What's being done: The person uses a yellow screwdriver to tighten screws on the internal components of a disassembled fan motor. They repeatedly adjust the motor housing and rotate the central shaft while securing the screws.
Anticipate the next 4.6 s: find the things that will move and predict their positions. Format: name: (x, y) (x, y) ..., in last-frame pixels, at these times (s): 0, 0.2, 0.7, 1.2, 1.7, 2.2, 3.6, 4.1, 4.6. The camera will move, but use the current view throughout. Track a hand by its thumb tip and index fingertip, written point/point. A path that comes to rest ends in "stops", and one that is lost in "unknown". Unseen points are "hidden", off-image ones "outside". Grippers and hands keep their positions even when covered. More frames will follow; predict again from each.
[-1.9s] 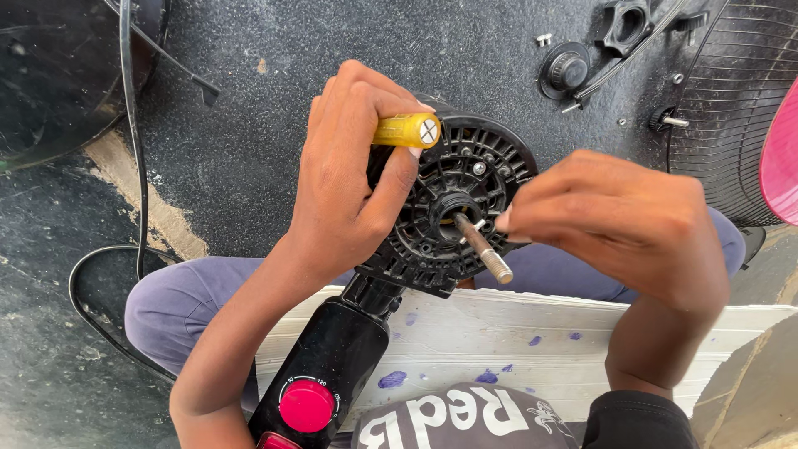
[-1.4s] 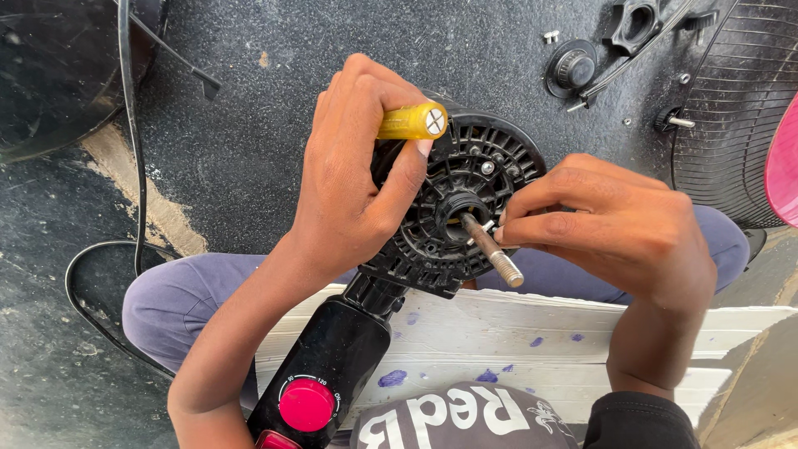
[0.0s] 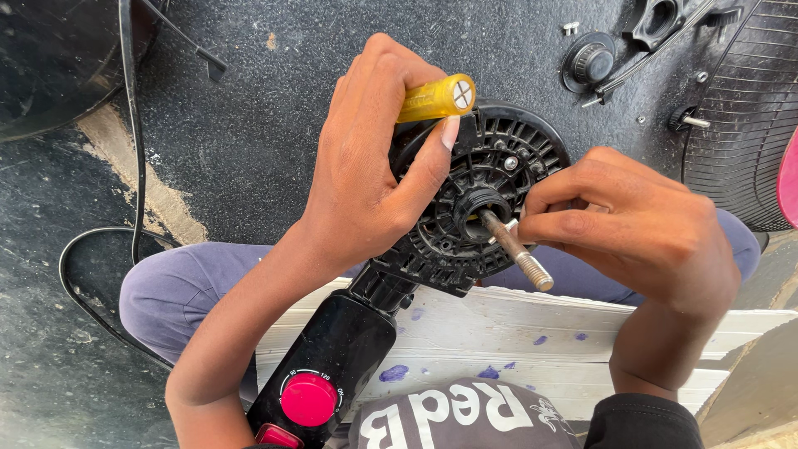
yellow screwdriver: (430, 101) (429, 100) (432, 100) (428, 99) (424, 93) (419, 104) (412, 99) (414, 113) (411, 107)
black fan motor with control column: (469, 215) (468, 213) (469, 214) (467, 215) (464, 215) (468, 227) (454, 228) (451, 216) (453, 214)
small silver screw: (575, 27) (575, 27) (575, 27) (575, 27) (575, 27) (575, 27) (460, 306) (459, 260) (454, 251)
left hand: (446, 129)/(437, 107) (446, 129)/(436, 106) (446, 129)/(433, 107) (443, 129)/(430, 104) (442, 128)/(424, 105) (436, 134)/(422, 117) (434, 135)/(414, 109) (429, 131)/(427, 112) (434, 122)/(426, 112)
right hand: (533, 240)/(506, 224) (545, 240)/(521, 222) (543, 238)/(523, 222) (524, 234)/(528, 208) (523, 225)/(538, 212) (690, 77)/(720, 55) (491, 307)/(488, 303) (475, 253)/(487, 254) (473, 260)/(476, 259)

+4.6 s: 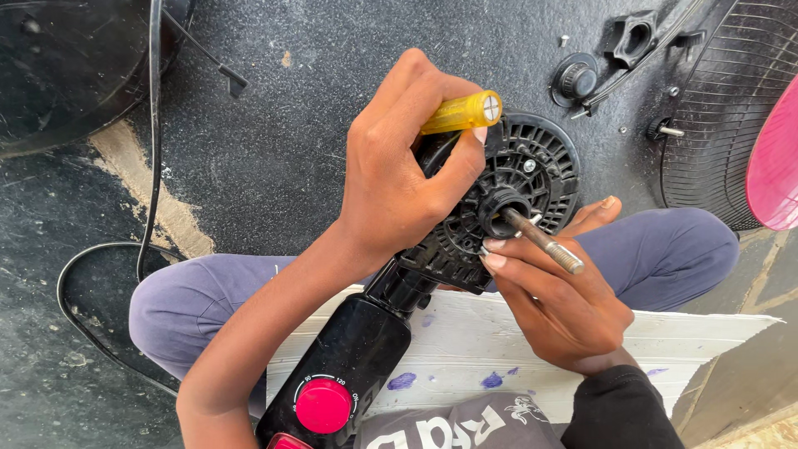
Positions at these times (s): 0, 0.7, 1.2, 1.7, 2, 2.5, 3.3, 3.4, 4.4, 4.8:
yellow screwdriver: (455, 115) (460, 109) (465, 105) (465, 100) (468, 97) (470, 94) (464, 96) (463, 97) (456, 133) (458, 111)
black fan motor with control column: (491, 213) (491, 214) (488, 212) (487, 209) (487, 208) (487, 208) (483, 211) (480, 215) (497, 249) (501, 234)
left hand: (474, 129)/(470, 119) (477, 128)/(468, 107) (467, 129)/(463, 106) (465, 127)/(460, 104) (466, 126)/(462, 103) (464, 127)/(463, 103) (458, 128)/(457, 101) (457, 129)/(456, 101) (469, 150)/(475, 132) (467, 134)/(481, 117)
right hand: (494, 262)/(501, 259) (493, 262)/(501, 269) (496, 260)/(509, 273) (491, 261)/(506, 277) (496, 254)/(503, 266) (506, 254)/(571, 234) (490, 255)/(590, 203) (485, 255)/(582, 197) (595, 36)/(614, 15) (568, 48)/(581, 32)

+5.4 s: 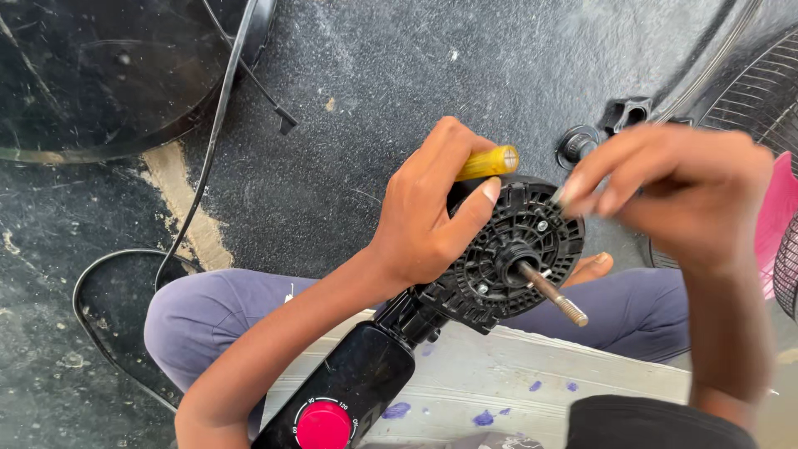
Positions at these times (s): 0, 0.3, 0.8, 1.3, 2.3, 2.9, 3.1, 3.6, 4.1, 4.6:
yellow screwdriver: (480, 165) (482, 182) (478, 172) (480, 163) (463, 167) outside outside (605, 351) (585, 330) (585, 331)
black fan motor with control column: (503, 263) (500, 267) (498, 265) (492, 268) (494, 281) outside outside (467, 312) (482, 287) (479, 285)
small silver screw: (556, 198) (501, 245) hidden hidden (484, 233) hidden hidden hidden (467, 309) (467, 309)
left hand: (492, 185)/(490, 160) (514, 203)/(510, 173) (509, 191)/(500, 169) (507, 176)/(498, 161) (478, 176)/(482, 161) (560, 431)/outside (612, 445)/outside (567, 318)/(580, 299) (548, 288)/(564, 277) (544, 285)/(564, 275)
right hand: (582, 194)/(604, 195) (537, 260)/(543, 245) (524, 243)/(540, 242) (507, 242)/(523, 226) (491, 248)/(478, 160) outside outside (664, 409)/(701, 428) (612, 378)/(644, 401) (613, 385)/(649, 412)

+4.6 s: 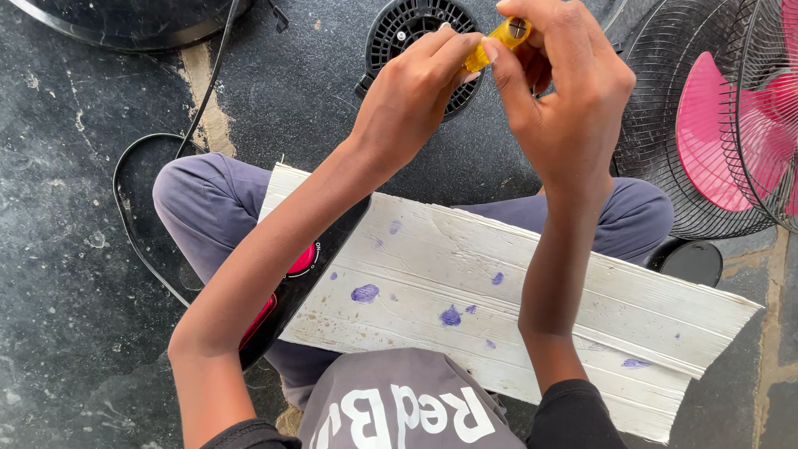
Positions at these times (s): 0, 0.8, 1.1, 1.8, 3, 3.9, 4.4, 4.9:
yellow screwdriver: (489, 49) (483, 55) (481, 54) (475, 56) (460, 56) (463, 49) (466, 57) (462, 58)
black fan motor with control column: (414, 55) (411, 62) (408, 61) (401, 63) (385, 72) (392, 71) (387, 71) (384, 75)
left hand: (471, 68)/(478, 40) (453, 68)/(477, 40) (454, 68)/(473, 41) (457, 72)/(468, 47) (452, 75)/(455, 39) (413, 86)/(423, 60) (419, 82)/(410, 46) (413, 84)/(411, 47)
right hand: (501, 44)/(513, 18) (487, 55)/(509, 28) (486, 56)/(507, 30) (484, 56)/(511, 38) (494, 59)/(504, 32) (512, 59)/(523, 34) (509, 61)/(519, 31) (505, 57)/(519, 33)

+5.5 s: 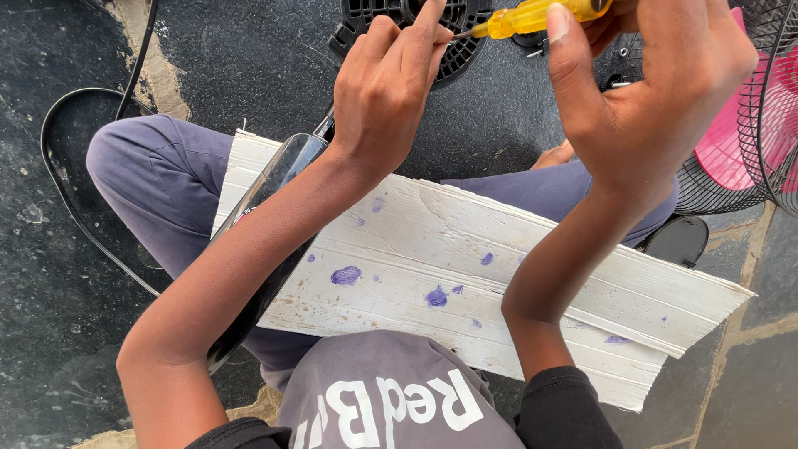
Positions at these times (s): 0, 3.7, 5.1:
yellow screwdriver: (517, 19) outside outside
black fan motor with control column: (405, 27) outside outside
left hand: (440, 41)/outside outside outside
right hand: (577, 30)/outside outside outside

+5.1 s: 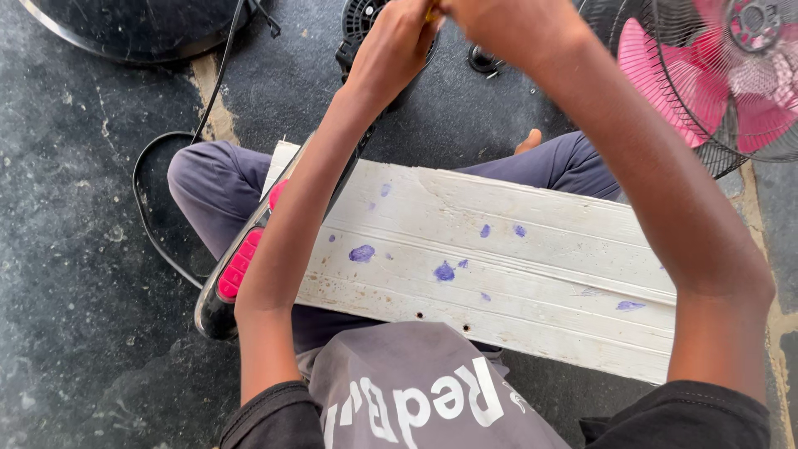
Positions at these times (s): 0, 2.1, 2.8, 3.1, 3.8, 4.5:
black fan motor with control column: (382, 44) (390, 51) (386, 41) (386, 41) (376, 50) (388, 61)
left hand: (432, 22)/(434, 1) (444, 34)/(436, 10) (414, 33)/outside (428, 32)/(427, 18) (428, 34)/outside (422, 54)/(414, 31)
right hand: (462, 10)/(466, 3) outside/(470, 4) (433, 9)/outside (431, 13)/outside (444, 15)/(451, 6) outside/(464, 5)

